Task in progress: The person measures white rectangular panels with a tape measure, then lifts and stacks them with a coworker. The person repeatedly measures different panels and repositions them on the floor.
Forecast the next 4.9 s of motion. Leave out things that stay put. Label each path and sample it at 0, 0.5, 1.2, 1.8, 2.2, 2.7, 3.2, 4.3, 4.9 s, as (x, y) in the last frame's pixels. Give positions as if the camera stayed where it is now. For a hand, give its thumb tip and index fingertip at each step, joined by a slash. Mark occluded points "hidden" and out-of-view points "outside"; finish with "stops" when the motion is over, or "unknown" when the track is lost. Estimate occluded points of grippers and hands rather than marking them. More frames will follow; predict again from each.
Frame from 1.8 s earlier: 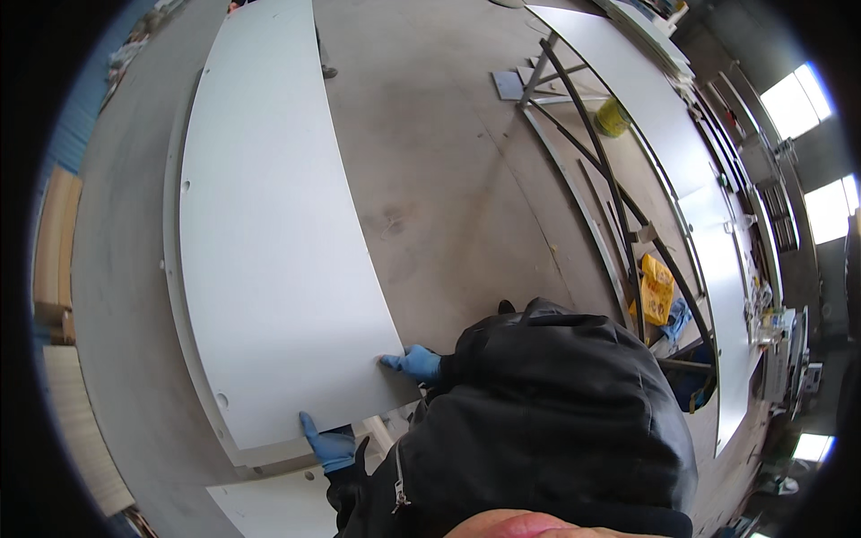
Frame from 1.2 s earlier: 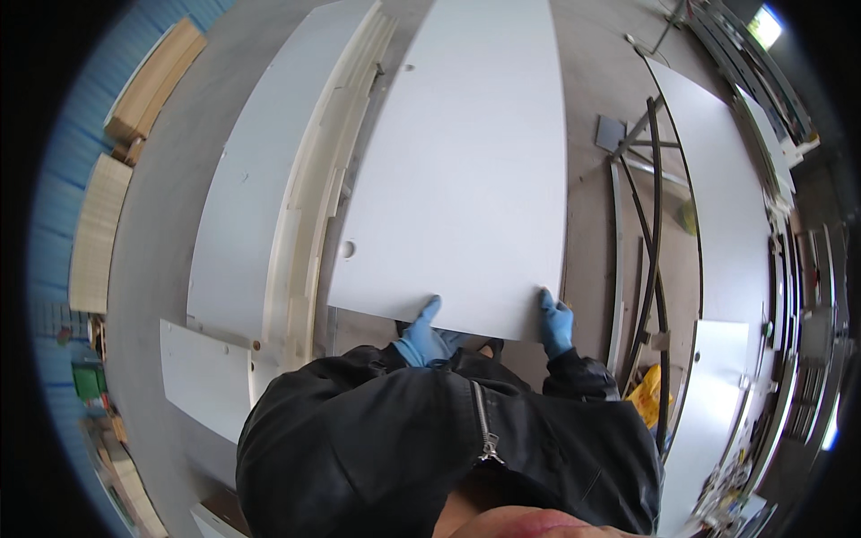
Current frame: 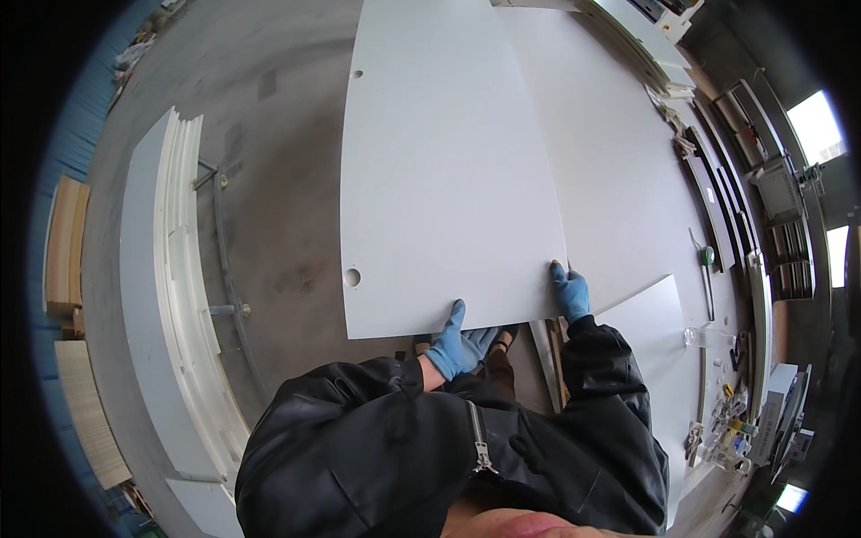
long white panel with hinge holes: (444, 155) (567, 143) (595, 166) (563, 157) (585, 165) (585, 151) (603, 164) (613, 186) (624, 178)
left hand: (460, 300)/(480, 304) (568, 271)/(580, 284) (526, 251)/(489, 238) (503, 248)/(493, 259) (537, 268)/(532, 271) (557, 279)/(543, 282) (559, 278)/(553, 278) (550, 266)/(541, 266) (571, 278)/(551, 281)
right hand: (552, 264)/(557, 286) (627, 238)/(628, 258) (636, 236)/(637, 254) (683, 215)/(684, 224) (615, 299)/(638, 290) (617, 295)/(643, 289) (620, 292)/(644, 289) (628, 417)/(640, 435) (635, 420)/(647, 438)

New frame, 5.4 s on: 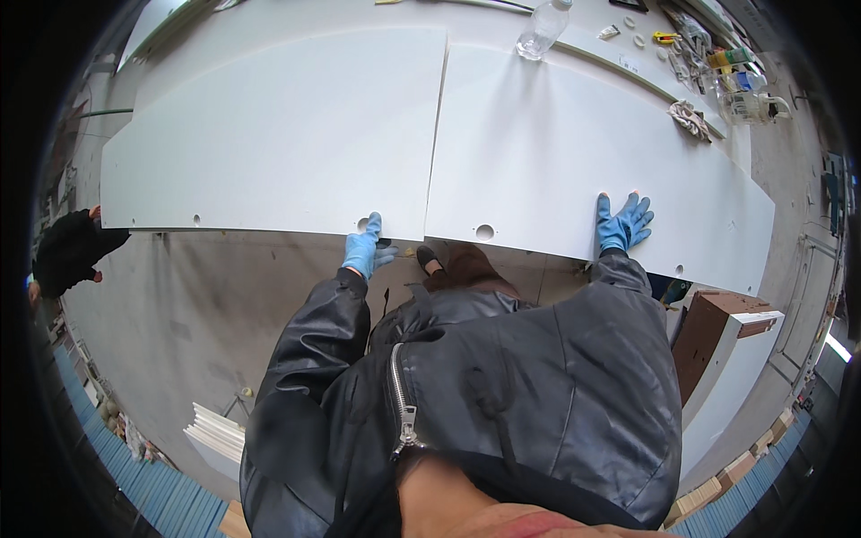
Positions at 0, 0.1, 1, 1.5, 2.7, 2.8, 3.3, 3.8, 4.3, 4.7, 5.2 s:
long white panel with hinge holes: (265, 137) (265, 137) (327, 191) stops
green tape measure: outside outside outside outside (561, 259) (560, 271) (575, 284) (570, 291) (572, 290) (556, 311) (433, 442)
left hand: (377, 214)/(380, 235) (377, 214)/(379, 233) outside outside (568, 233)/(571, 238) (567, 242)/(567, 247) (575, 257)/(580, 259) (572, 264)/(578, 265) (575, 264)/(580, 265) (556, 298)/(558, 294) (412, 435)/(416, 429)
right hand: (600, 197)/(637, 194) (599, 197)/(636, 193) (545, 137)/(560, 117) (543, 137)/(558, 117) (587, 149)/(584, 162) (582, 147)/(584, 160) (579, 135)/(580, 144) (579, 133)/(582, 140) (583, 130)/(583, 137) (649, 159)/(627, 161) (347, 423)/(337, 415)

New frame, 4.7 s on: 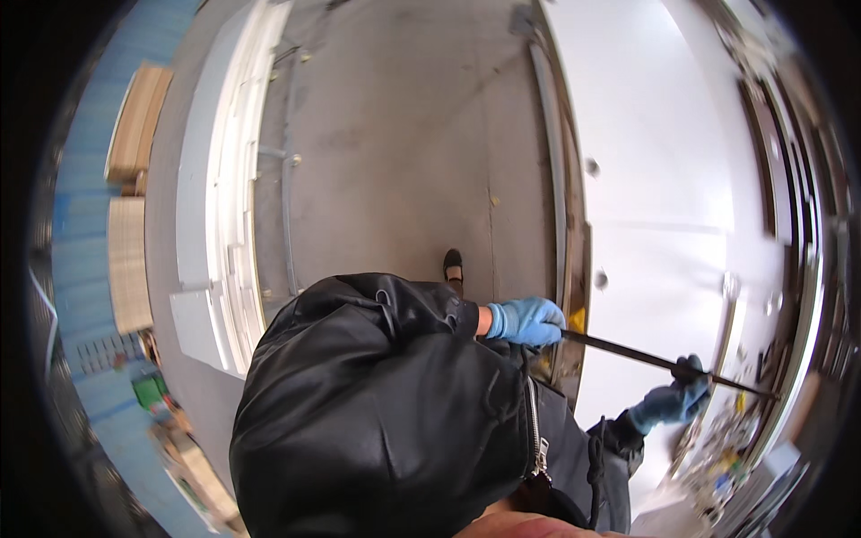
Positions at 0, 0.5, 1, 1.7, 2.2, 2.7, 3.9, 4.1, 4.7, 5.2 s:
green tape measure: (534, 342) (331, 236) (247, 212) (234, 286) (218, 350) (221, 391) (231, 383) stops
left hand: (558, 335)/(557, 338) (347, 208)/(355, 212) (237, 199)/(244, 194) (227, 285)/(230, 279) (214, 340)/(219, 338) (219, 379)/(222, 380) (225, 372)/(228, 372) stops
right hand: (705, 379)/(695, 363) (398, 114)/(397, 106) (254, 128)/(262, 131) (232, 197)/(240, 196) (231, 221)/(242, 218) (248, 257)/(255, 256) (209, 287)/(205, 280) stops

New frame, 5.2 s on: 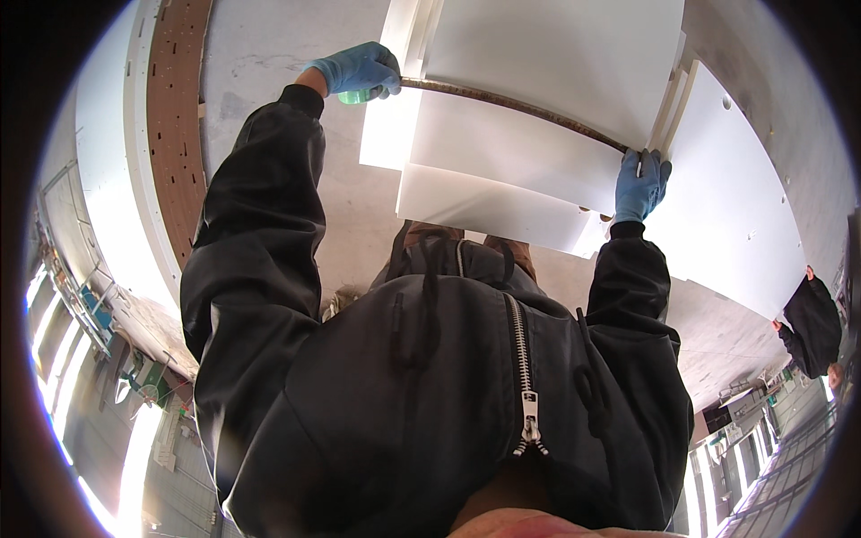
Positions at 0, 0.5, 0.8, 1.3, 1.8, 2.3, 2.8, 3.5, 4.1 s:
green tape measure: (358, 91) (360, 89) (365, 117) (305, 299) (206, 311) (194, 355) (204, 388) (193, 397) (133, 351)
left hand: (397, 86)/(394, 89) (398, 85)/(394, 88) (381, 115)/(380, 116) (297, 279)/(307, 272) (191, 307)/(194, 296) (187, 355)/(186, 347) (199, 388)/(198, 382) (189, 391)/(190, 390) (131, 344)/(132, 344)
right hand: (631, 153)/(644, 153) (632, 154)/(641, 157) (672, 147)/(681, 141) (360, 117)/(375, 64) (218, 249)/(224, 236) (183, 297)/(184, 285) (192, 321)/(194, 312) (176, 322)/(178, 316) (167, 311)/(173, 309)

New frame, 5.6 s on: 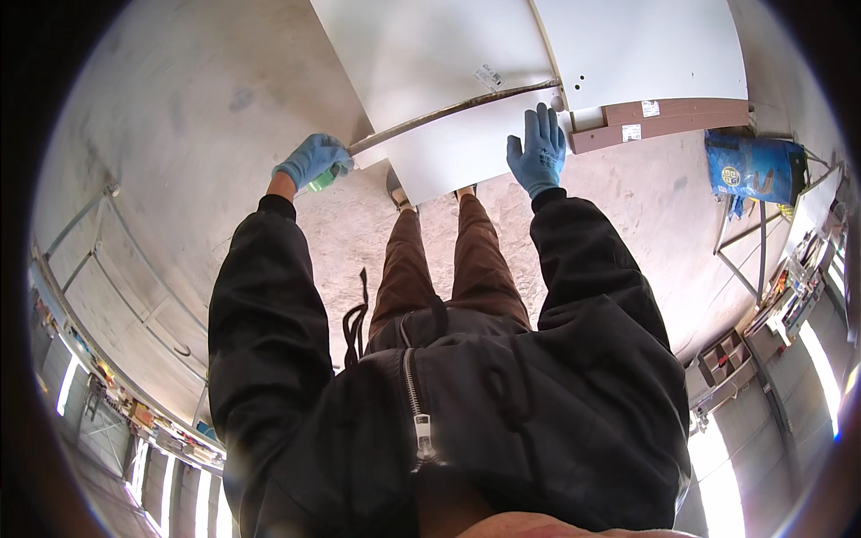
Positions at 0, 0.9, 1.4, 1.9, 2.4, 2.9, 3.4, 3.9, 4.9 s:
green tape measure: (324, 176) (335, 171) (338, 170) (336, 173) (375, 232) (697, 214) (761, 141) (785, 119) hidden
left hand: (349, 157)/(346, 163) (356, 154)/(356, 158) (358, 153)/(358, 158) (357, 157)/(356, 162) (398, 202)/(403, 206) (710, 198)/(705, 204) (769, 135)/(762, 138) (791, 111)/(786, 112) unknown
right hand: (514, 139)/(530, 113) (523, 122)/(538, 92) (524, 121)/(539, 91) (520, 121)/(538, 91) (562, 237)/(568, 221) (684, 238)/(680, 230) (727, 220)/(721, 218) (784, 179)/(779, 174) (797, 92)/(794, 93)

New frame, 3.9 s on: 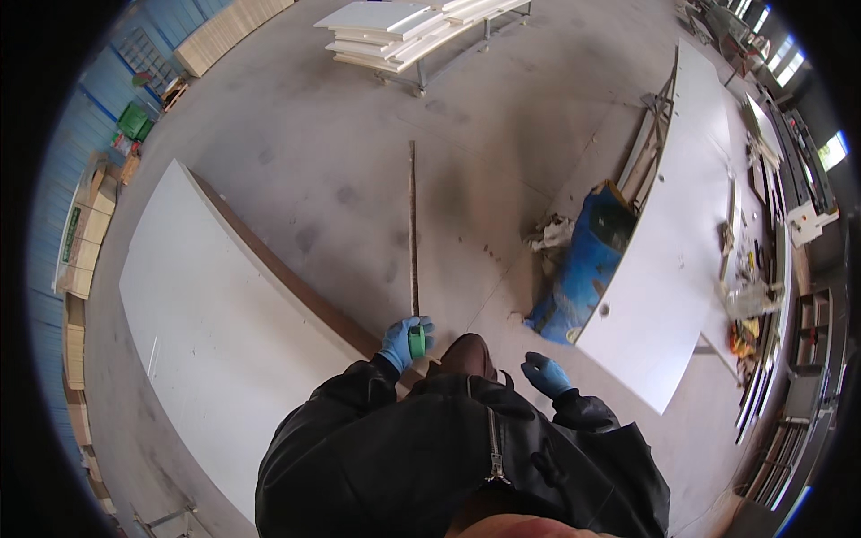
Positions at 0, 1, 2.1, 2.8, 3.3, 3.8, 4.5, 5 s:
green tape measure: (417, 342) (400, 75) (384, 53) (389, 52) (390, 54) (389, 54) (388, 43) (384, 44)
left hand: (413, 318)/(423, 318) (405, 66)/(409, 71) (389, 48)/(390, 51) (393, 47)/(393, 49) (392, 48)/(392, 51) (392, 49)/(392, 53) (390, 38)/(392, 41) (385, 39)/(388, 42)
right hand: (525, 365)/(529, 356) (525, 136)/(528, 144) (471, 87)/(476, 95) (473, 93)/(479, 101) (473, 97)/(480, 105) (467, 86)/(471, 93) (411, 40)/(408, 33) (411, 43)/(407, 35)

